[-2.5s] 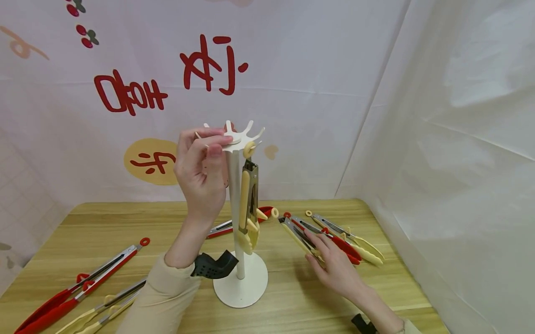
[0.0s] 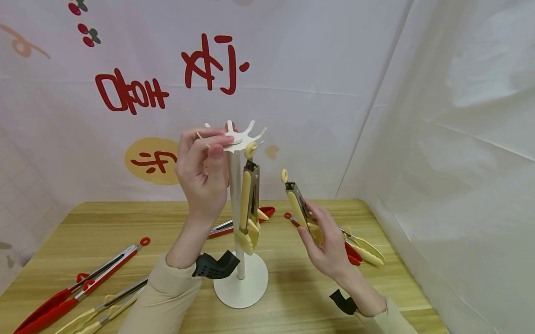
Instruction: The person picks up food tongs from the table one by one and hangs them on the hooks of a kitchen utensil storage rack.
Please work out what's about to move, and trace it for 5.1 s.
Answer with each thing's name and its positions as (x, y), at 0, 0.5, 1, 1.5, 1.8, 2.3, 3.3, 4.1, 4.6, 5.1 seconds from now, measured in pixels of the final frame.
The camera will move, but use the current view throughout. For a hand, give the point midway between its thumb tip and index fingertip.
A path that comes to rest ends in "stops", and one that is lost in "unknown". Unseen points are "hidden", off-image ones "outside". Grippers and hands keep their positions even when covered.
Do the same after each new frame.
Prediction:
yellow and steel tongs: (302, 213) (300, 204) (298, 199) (295, 192) (295, 186) (293, 181) (289, 175) (286, 176) stops
right hand: (302, 214) (301, 207) (299, 205) (296, 197) (295, 192) (296, 188) (291, 184) stops

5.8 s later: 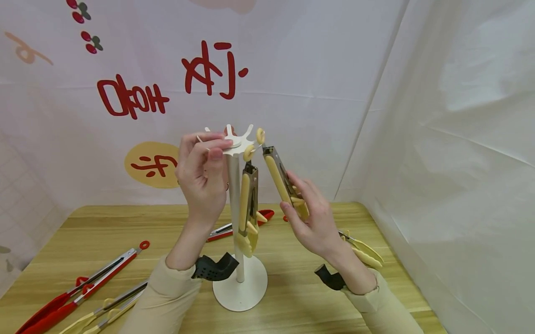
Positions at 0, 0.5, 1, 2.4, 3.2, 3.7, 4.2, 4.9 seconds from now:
yellow and steel tongs: (282, 180) (278, 185) (273, 188) (262, 192) stops
right hand: (284, 190) (281, 192) (275, 197) (265, 200) (264, 203) stops

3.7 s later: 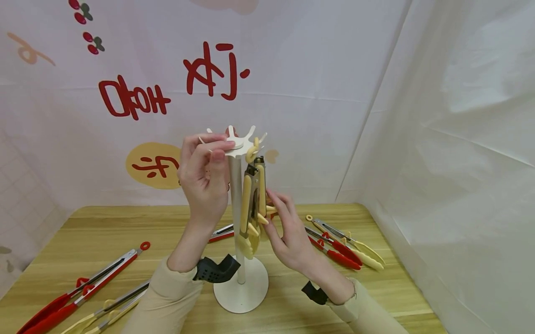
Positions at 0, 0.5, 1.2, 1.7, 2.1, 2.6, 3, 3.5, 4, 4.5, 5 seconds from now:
left hand: (229, 147) (229, 148) (229, 147) (229, 147) (229, 147) (229, 147) (233, 147) (239, 146) stops
right hand: (264, 206) (265, 207) (266, 208) (267, 210) (272, 212) (281, 215) (291, 218) (301, 221) (309, 224) (314, 230) (316, 234)

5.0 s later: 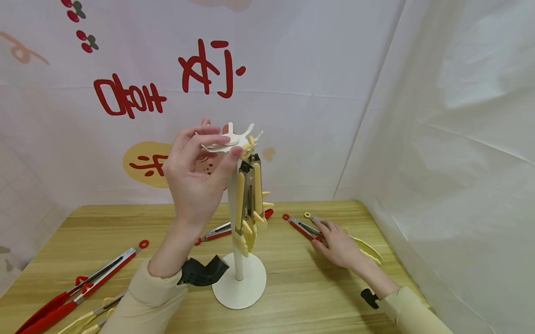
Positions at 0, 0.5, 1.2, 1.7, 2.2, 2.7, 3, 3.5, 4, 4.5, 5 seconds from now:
red and steel tongs: (316, 237) (316, 237) (316, 237) (316, 237) (316, 237) (316, 237) (316, 237) (318, 239) (316, 236) (311, 233) (306, 227)

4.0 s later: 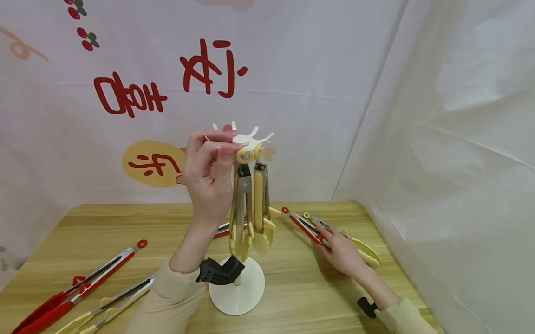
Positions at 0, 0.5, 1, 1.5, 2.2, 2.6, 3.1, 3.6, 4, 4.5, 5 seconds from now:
red and steel tongs: (319, 237) (315, 232) (311, 227) (310, 218) (309, 211) (309, 208) (308, 204) (305, 201) (305, 197) (304, 191) (302, 187)
right hand: (318, 239) (314, 234) (311, 231) (312, 227) (312, 222) (312, 221) (311, 216) (308, 213) (308, 210) (306, 206) (306, 202)

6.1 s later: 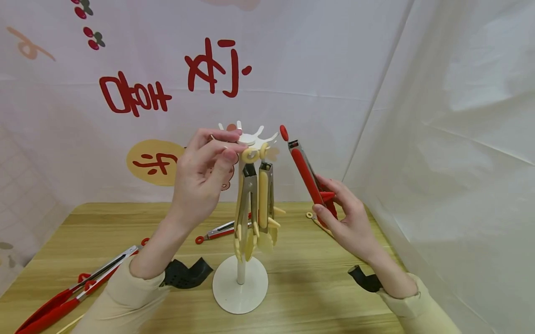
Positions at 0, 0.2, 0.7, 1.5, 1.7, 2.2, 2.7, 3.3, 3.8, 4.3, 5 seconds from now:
red and steel tongs: (310, 178) (309, 179) (309, 178) (306, 180) (305, 180) (300, 187) (295, 186) (288, 184) (286, 186) (280, 191) (282, 178)
white utensil rack with hooks: (242, 216) (242, 217) (241, 217) (241, 216) (243, 214) (243, 215) (243, 215) (244, 214) (246, 217) (236, 226) (255, 207)
left hand: (242, 153) (242, 153) (242, 154) (243, 154) (243, 153) (242, 151) (242, 153) (242, 152) (244, 153) (237, 158) (252, 144)
right hand: (316, 193) (315, 193) (316, 193) (315, 193) (313, 194) (306, 198) (300, 199) (291, 196) (289, 198) (282, 205) (283, 192)

